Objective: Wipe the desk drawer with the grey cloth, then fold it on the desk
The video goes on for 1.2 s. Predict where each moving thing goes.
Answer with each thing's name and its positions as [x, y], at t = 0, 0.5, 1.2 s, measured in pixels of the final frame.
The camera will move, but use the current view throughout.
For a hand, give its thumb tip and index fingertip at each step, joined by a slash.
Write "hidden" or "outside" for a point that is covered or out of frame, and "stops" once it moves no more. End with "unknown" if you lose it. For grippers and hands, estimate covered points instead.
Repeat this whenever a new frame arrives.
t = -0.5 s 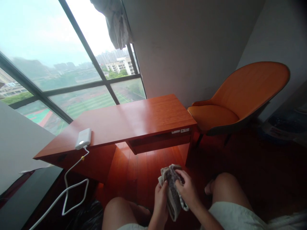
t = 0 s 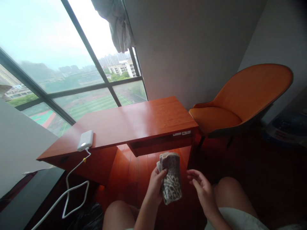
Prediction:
grey patterned cloth: [171, 178] [164, 150] [157, 124]
right hand: [191, 179]/[188, 172] [185, 199]/[182, 197] [184, 204]/[180, 203]

